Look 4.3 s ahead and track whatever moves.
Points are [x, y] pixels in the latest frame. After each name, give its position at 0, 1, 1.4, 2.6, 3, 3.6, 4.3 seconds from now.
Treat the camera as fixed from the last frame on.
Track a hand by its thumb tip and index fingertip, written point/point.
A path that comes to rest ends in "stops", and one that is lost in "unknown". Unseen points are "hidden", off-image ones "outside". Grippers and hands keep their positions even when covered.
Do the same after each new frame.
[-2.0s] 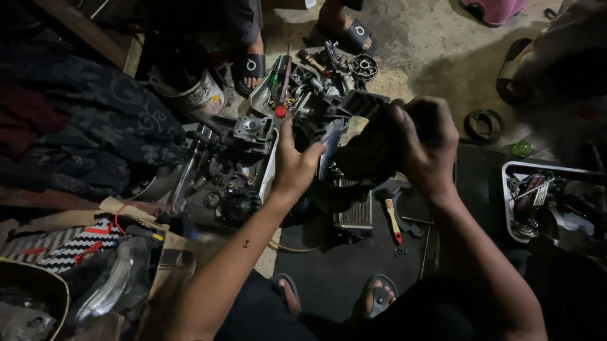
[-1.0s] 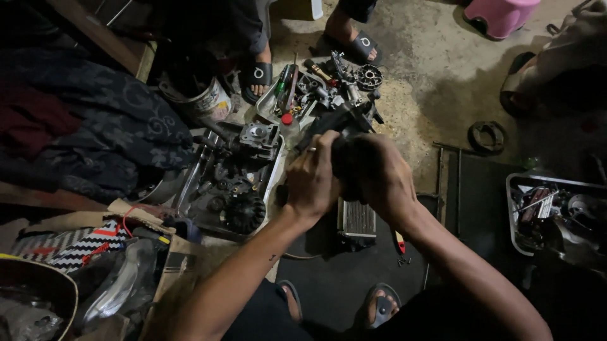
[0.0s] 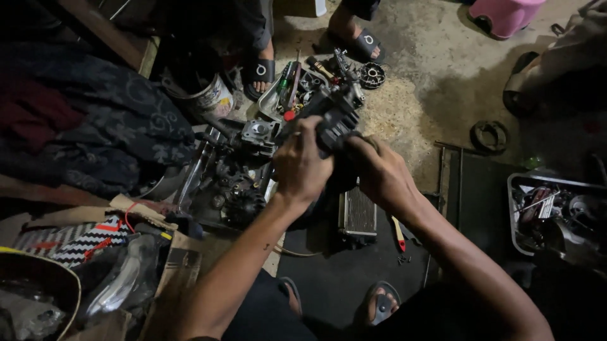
black plastic fan shroud: [327, 142] [333, 139] [340, 135] [353, 150] [355, 147] [352, 128] [352, 140]
dark cleaning rag: [353, 159] [379, 165] [387, 156] [366, 169] [370, 163] [377, 153] [349, 160]
left hand: [324, 147]/[319, 119] [324, 162]/[305, 125] [317, 152]/[301, 116] [344, 172]/[321, 140] [347, 177]/[330, 149] [340, 162]/[327, 136] [330, 169]/[330, 146]
right hand: [358, 163]/[343, 140] [385, 152]/[383, 133] [398, 144]/[397, 127] [362, 160]/[357, 139] [359, 162]/[356, 139] [380, 152]/[372, 129] [356, 173]/[343, 140]

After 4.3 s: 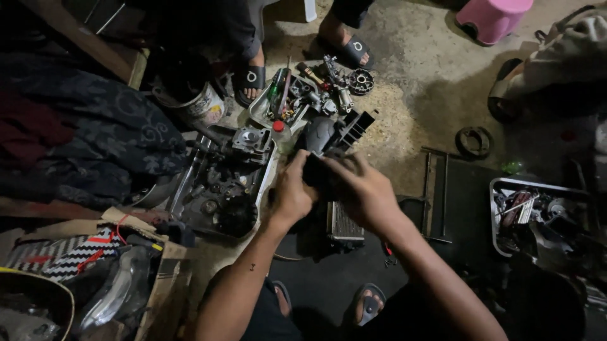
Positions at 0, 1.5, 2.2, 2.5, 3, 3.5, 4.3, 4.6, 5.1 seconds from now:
black plastic fan shroud: [334, 156] [338, 171] [333, 179] [330, 182] [331, 180] [334, 179] [301, 141] [303, 139] [304, 132]
dark cleaning rag: [329, 177] [389, 141] [390, 140] [386, 141] [382, 138] [389, 136] [361, 158] [358, 158] [373, 160]
left hand: [313, 184]/[313, 162] [303, 166]/[298, 149] [302, 169]/[283, 139] [304, 173]/[288, 147] [299, 167]/[289, 145] [316, 174]/[298, 146] [272, 150]/[259, 144] [287, 156]/[248, 141] [277, 158]/[247, 144]
right hand: [336, 188]/[323, 159] [394, 140]/[384, 131] [377, 142]/[390, 125] [381, 135]/[385, 145] [377, 142]/[379, 128] [387, 137]/[395, 127] [357, 161]/[364, 143] [349, 163]/[362, 146] [373, 154]/[375, 141]

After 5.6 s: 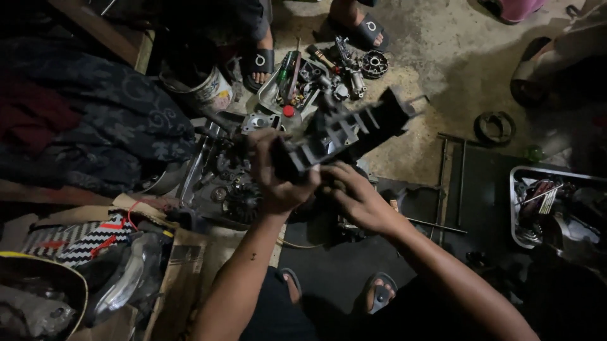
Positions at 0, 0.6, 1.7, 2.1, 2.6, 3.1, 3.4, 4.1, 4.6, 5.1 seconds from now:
black plastic fan shroud: [343, 137] [329, 131] [377, 130] [380, 133] [351, 138] [345, 159] [356, 169] [288, 181] [273, 206] [271, 221]
dark cleaning rag: [332, 185] [323, 182] [427, 173] [439, 170] [438, 133] [381, 119] [388, 123] [431, 188] [423, 189] [416, 188]
left hand: [316, 158]/[287, 133] [305, 157]/[278, 132] [339, 175]/[352, 143] [334, 130]/[312, 129] [336, 136]/[300, 117] [344, 154]/[317, 128] [351, 164]/[342, 139] [275, 161]/[265, 148] [260, 190]/[251, 183] [259, 200]/[254, 193]
right hand: [334, 184]/[312, 169] [329, 201]/[323, 167] [442, 115]/[437, 103] [445, 118]/[443, 108] [454, 118]/[457, 104] [371, 148]/[374, 122] [358, 155]/[358, 127] [418, 167]/[415, 156] [413, 169]/[410, 160] [406, 169]/[404, 164]

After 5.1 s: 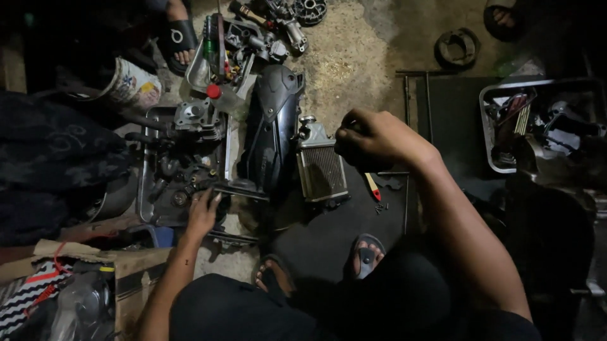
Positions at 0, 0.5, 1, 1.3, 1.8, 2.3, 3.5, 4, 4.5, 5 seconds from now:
dark cleaning rag: [360, 152] [360, 151] [368, 156] [362, 156] [290, 67] [271, 39] [308, 54] [306, 57] [285, 55] [285, 57]
small metal radiator: [322, 170] [322, 170] [323, 170] [324, 170] [281, 133] [232, 141] [256, 146] [259, 142] [249, 143] [259, 134]
round radiator cap: [307, 120] [307, 120] [306, 119] [310, 118] [277, 30] [208, 25] [240, 59] [244, 32] [234, 32] [251, 23]
left hand: [218, 196]/[212, 190] [235, 180]/[224, 156] [322, 167]/[309, 166] [317, 160]/[309, 160] [287, 144]/[262, 120] [255, 161]/[239, 148] [281, 173]/[265, 156] [276, 164]/[263, 155] [275, 167]/[260, 151] [276, 160]/[260, 140]
right hand: [342, 134]/[344, 127] [341, 138]/[342, 128] [350, 141]/[350, 133] [350, 140]/[349, 130] [289, 108]/[287, 63] [255, 56]/[264, 19] [301, 94]/[301, 62] [313, 78]/[307, 50] [286, 75]/[280, 106] [269, 89]/[269, 66]

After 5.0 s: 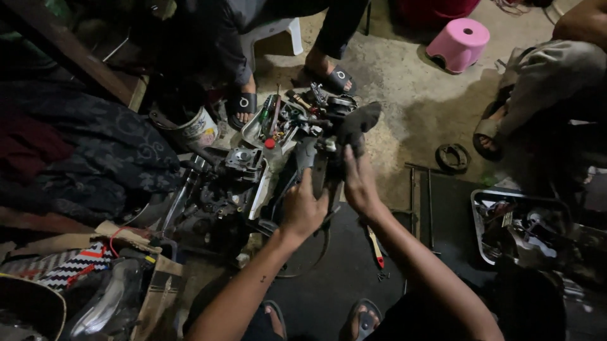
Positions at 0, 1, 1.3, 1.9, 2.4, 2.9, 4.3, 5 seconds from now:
dark cleaning rag: [358, 125] [358, 130] [366, 135] [383, 133] [412, 139] [411, 137] [381, 164] [381, 172]
small metal radiator: [328, 169] [327, 170] [334, 171] [336, 175] [330, 177] [318, 169] [333, 213] [333, 220]
left hand: [333, 190]/[323, 175] [336, 191]/[325, 186] [336, 193]/[326, 186] [318, 169]/[314, 169] [313, 167]/[304, 174] [306, 169]/[293, 160] [322, 207]/[316, 195] [311, 173]/[311, 190]
right hand: [345, 141]/[343, 129] [345, 145]/[346, 127] [367, 137]/[366, 119] [392, 133]/[379, 128] [419, 122]/[409, 136] [419, 119]/[427, 120] [384, 156]/[401, 174] [378, 180]/[380, 168]

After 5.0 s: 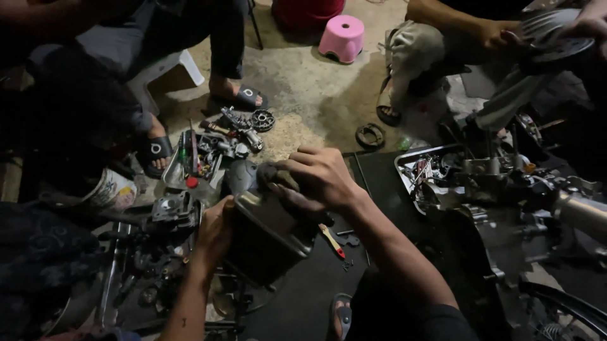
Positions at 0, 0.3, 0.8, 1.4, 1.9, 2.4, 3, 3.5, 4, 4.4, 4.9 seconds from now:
dark cleaning rag: [281, 178] [284, 182] [332, 159] [297, 186] [300, 185] [296, 182] [288, 196] [296, 202] [303, 194] [293, 199] [292, 205]
small metal radiator: [270, 235] [267, 236] [265, 228] [255, 234] [254, 231] [249, 229] [246, 237] [253, 255] [262, 244] [254, 252] [240, 260]
round radiator cap: hidden hidden [293, 164] hidden hidden hidden hidden [279, 197] [293, 171] [291, 176] [287, 185]
left hand: [231, 199]/[241, 215] [227, 202]/[240, 212] [223, 196]/[238, 210] [223, 203]/[229, 219] [224, 198]/[232, 214] [219, 193]/[232, 211] [222, 198]/[223, 227] [240, 213]/[254, 218] [223, 195]/[242, 222] [208, 201]/[228, 221] [211, 207]/[228, 221]
right hand: [279, 187]/[280, 174] [292, 186]/[292, 175] [343, 118]/[334, 108] [277, 179]/[273, 166] [281, 174]/[279, 167] [271, 162]/[275, 163] [268, 183]/[265, 174] [278, 196]/[270, 179] [296, 142]/[275, 163] [291, 150]/[275, 171] [287, 156]/[271, 181]

